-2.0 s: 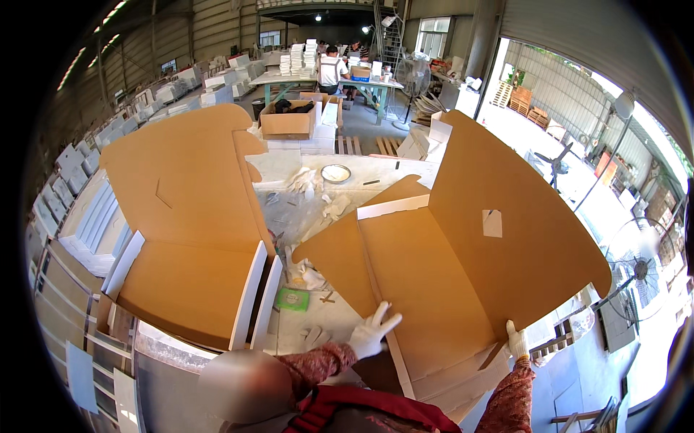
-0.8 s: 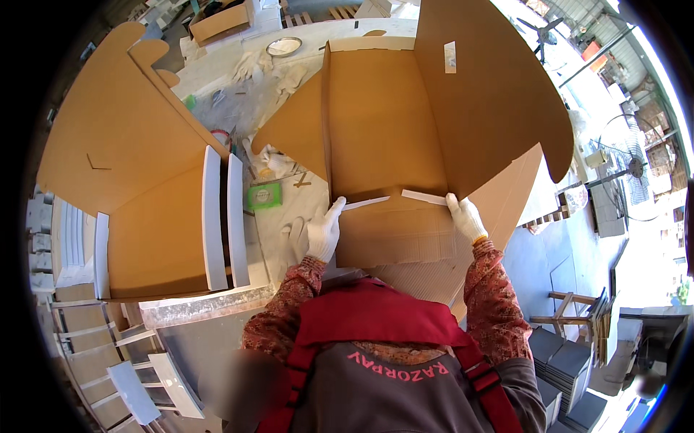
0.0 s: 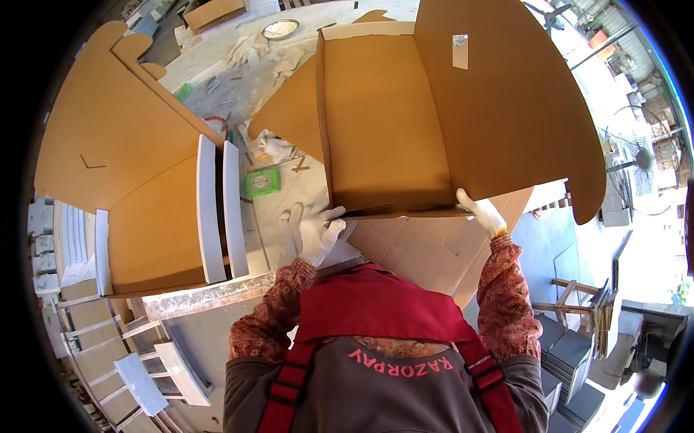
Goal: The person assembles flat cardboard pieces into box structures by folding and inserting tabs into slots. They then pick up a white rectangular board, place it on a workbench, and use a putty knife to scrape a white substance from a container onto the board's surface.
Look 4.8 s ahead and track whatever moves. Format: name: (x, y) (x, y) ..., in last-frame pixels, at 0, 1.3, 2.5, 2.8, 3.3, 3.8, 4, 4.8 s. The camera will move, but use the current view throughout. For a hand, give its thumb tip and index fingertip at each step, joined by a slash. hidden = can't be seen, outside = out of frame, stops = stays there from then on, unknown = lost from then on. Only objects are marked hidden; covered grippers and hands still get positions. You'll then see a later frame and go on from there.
brown cardboard box with lid: (418, 119) (412, 114) (380, 97) (151, 91) (106, 200) (110, 222) (116, 195) (116, 195)
brown cardboard box with lid: (418, 249) (418, 249) (418, 249) (418, 249) (418, 249) (418, 249) (418, 249) (427, 149)
left hand: (342, 225)/(341, 215) (362, 216)/(368, 211) (288, 183)/(244, 135) (131, 265)/(86, 237) (140, 266)/(129, 278) (146, 269)/(133, 270) (162, 268)/(142, 260) (349, 175)/(352, 180)
right hand: (459, 190)/(459, 189) (413, 212)/(409, 206) (439, 231)/(425, 227) (354, 210)/(334, 206) (157, 202)/(158, 204) (179, 214)/(168, 216) (269, 205)/(256, 184) (497, 268)/(498, 253)

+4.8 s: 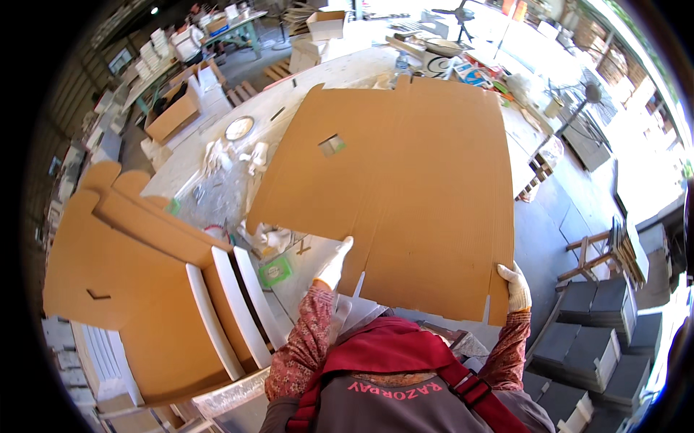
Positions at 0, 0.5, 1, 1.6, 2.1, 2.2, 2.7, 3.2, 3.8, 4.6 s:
brown cardboard box with lid: (401, 195) (437, 192) (437, 189) (396, 162) (405, 168) (399, 174) (385, 185) (381, 174) (403, 180) (393, 180)
left hand: (346, 240)/(350, 243) (362, 228)/(366, 236) (356, 244)/(341, 252) (363, 242)/(361, 243) (361, 235)/(351, 249) (360, 240)/(349, 253) (353, 280)/(353, 263) (368, 238)/(354, 258) (380, 257)/(362, 250) (374, 252)/(373, 253)
right hand: (498, 265)/(494, 253) (493, 267)/(505, 252) (447, 273)/(463, 251) (445, 270)/(473, 253) (459, 261)/(465, 253) (460, 261)/(457, 261) (464, 272)/(473, 281) (457, 259)/(465, 265) (431, 260)/(430, 254) (425, 286)/(425, 280)

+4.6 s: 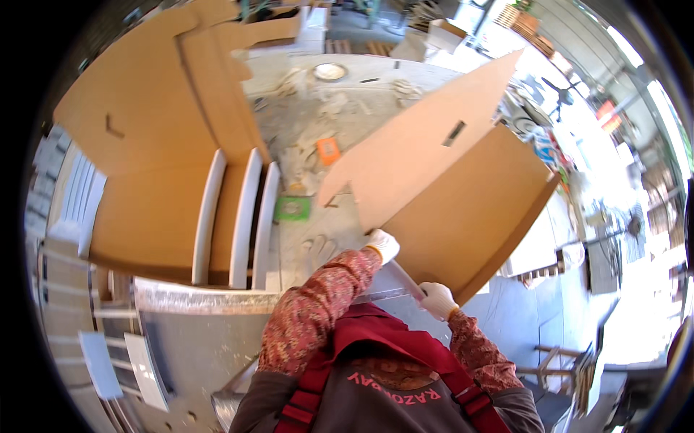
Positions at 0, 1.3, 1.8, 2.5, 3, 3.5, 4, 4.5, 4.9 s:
brown cardboard box with lid: (445, 195) (478, 201) (454, 193) (438, 195) (441, 192) (428, 188) (428, 191) (421, 198) (425, 193)
left hand: (388, 248)/(385, 249) (395, 162)/(395, 135) (396, 300)/(403, 294) (363, 289)/(371, 258) (361, 295)/(363, 266) (343, 259)/(333, 247) (328, 262)/(339, 247) (330, 294)/(332, 268) (326, 269)/(326, 271)
right hand: (416, 303)/(418, 298) (541, 262)/(547, 256) (512, 251)/(516, 247) (478, 260)/(468, 268) (480, 261)/(463, 266) (433, 276)/(443, 272) (443, 274)/(441, 279) (428, 290)/(429, 292) (445, 288)/(424, 294)

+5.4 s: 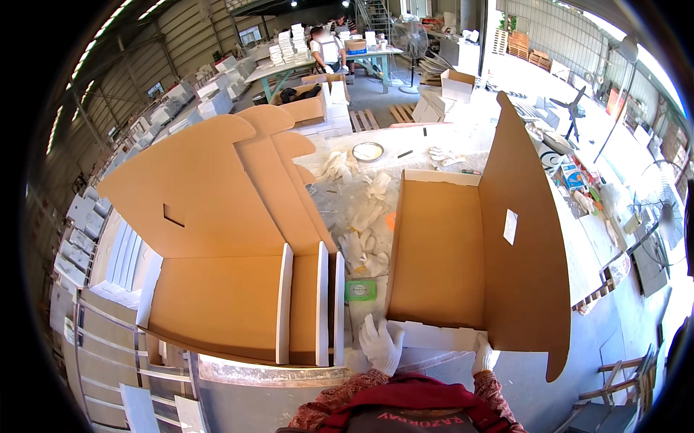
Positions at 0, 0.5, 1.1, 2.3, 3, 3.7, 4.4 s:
brown cardboard box with lid: (217, 258) (217, 258) (217, 258) (217, 258) (217, 258) (217, 258) (179, 287)
brown cardboard box with lid: (472, 254) (469, 258) (471, 257) (473, 161) (199, 258) (211, 274) (227, 246)
stack of nested cardboard boxes: (306, 290) (306, 290) (306, 290) (306, 290) (306, 290) (306, 290) (238, 344)
left hand: (402, 332)/(387, 322) (415, 346)/(415, 342) (416, 344)/(419, 342) (410, 281)/(376, 239) (231, 345)/(196, 350) (186, 367)/(189, 371) (181, 324)/(187, 321)
right hand: (485, 334)/(486, 333) (452, 357)/(457, 348) (457, 346)/(452, 343) (511, 301)/(504, 298) (307, 263)/(305, 269) (348, 260)/(360, 255) (322, 275)/(326, 277)

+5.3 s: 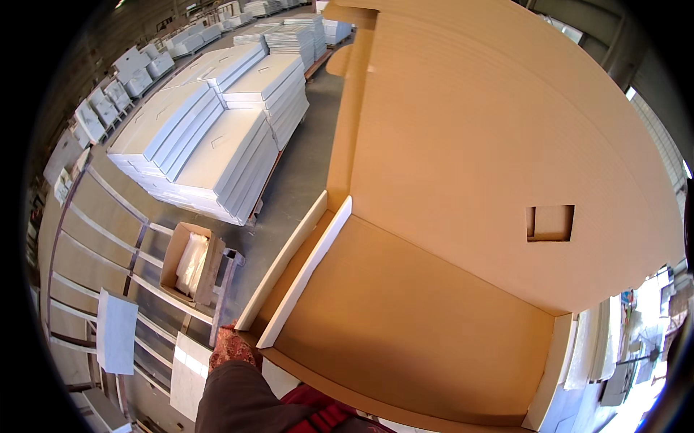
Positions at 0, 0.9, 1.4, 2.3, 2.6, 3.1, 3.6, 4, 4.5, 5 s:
brown cardboard box with lid: (298, 265) (185, 178) (172, 111) (187, 93) (191, 89) (219, 81) (238, 103) (243, 95) (240, 57) (240, 57)
brown cardboard box with lid: (445, 271) (345, 184) (307, 104) (248, 57) (236, 49) (238, 57) (244, 64) (242, 56) (244, 53) (236, 37)
stack of nested cardboard boxes: (276, 265) (169, 174) (161, 120) hidden hidden (214, 94) (238, 121) (244, 109) (271, 34) (271, 34)
left hand: (248, 296)/(257, 296) (203, 246)/(211, 246) (222, 168)/(229, 171) (219, 109)/(219, 116) (204, 120)/(206, 128) (218, 82)/(209, 92) (232, 87)/(228, 102) (232, 96)/(235, 108) (259, 61)/(245, 68) (257, 65)/(248, 74)
right hand: (506, 330)/(494, 326) (462, 305)/(448, 298) unknown

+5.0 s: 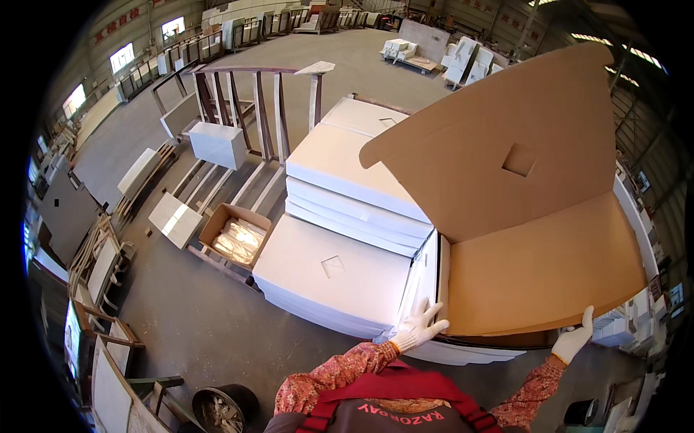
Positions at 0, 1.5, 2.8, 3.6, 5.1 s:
brown cardboard box with lid: (531, 244) (275, 266) (311, 235) (337, 233) (328, 236)
left hand: (446, 324)/(437, 304) (210, 311)/(199, 312) (294, 169)/(300, 159) (311, 160)/(313, 154) (221, 306)/(213, 299)
right hand: (590, 311)/(586, 307) (324, 310)/(329, 313) (337, 309)/(335, 316) (315, 317)/(320, 319) (304, 307)/(312, 290)

